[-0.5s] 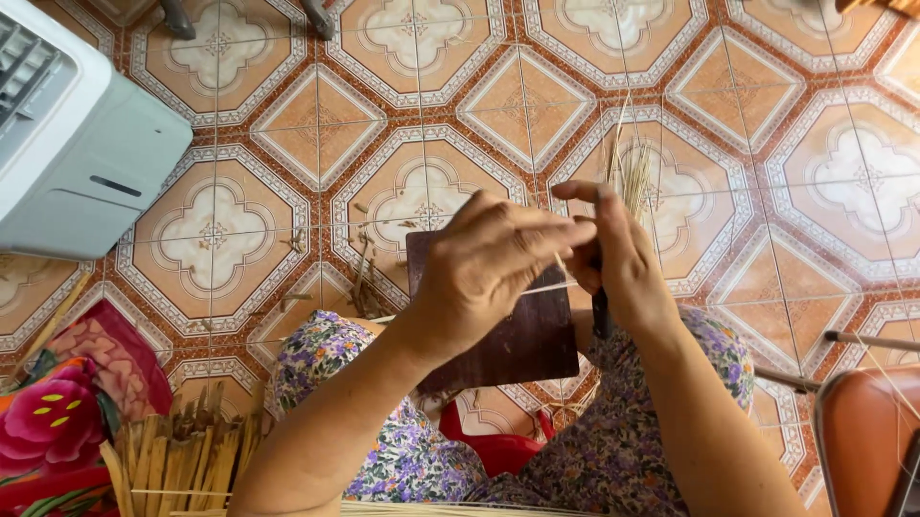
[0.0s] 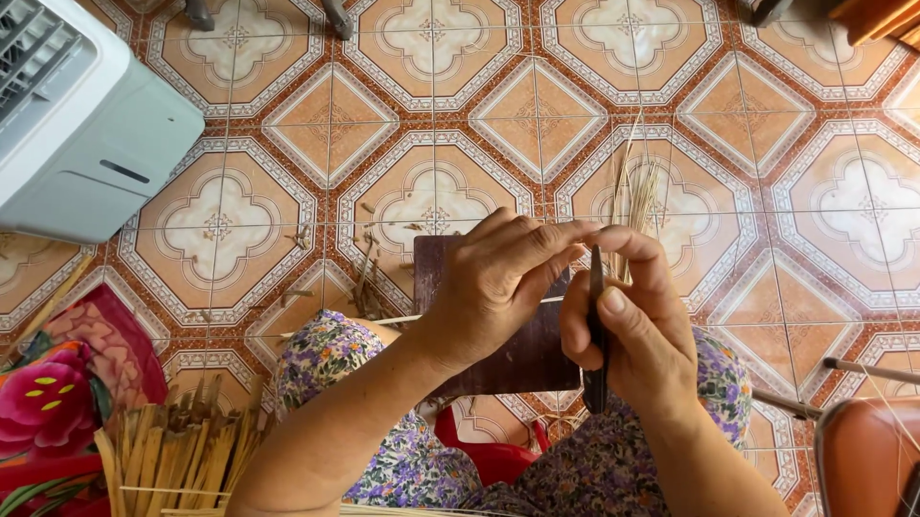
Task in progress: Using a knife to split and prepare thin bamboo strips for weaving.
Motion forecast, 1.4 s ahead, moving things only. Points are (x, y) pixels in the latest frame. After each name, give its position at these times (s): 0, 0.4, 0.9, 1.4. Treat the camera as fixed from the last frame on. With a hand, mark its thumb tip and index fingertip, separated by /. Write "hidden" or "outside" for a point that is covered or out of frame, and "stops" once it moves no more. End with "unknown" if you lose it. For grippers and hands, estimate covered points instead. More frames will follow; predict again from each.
right hand: (619, 290)/(603, 242) (604, 285)/(593, 243) (597, 287)/(591, 244) (592, 283)/(594, 244)

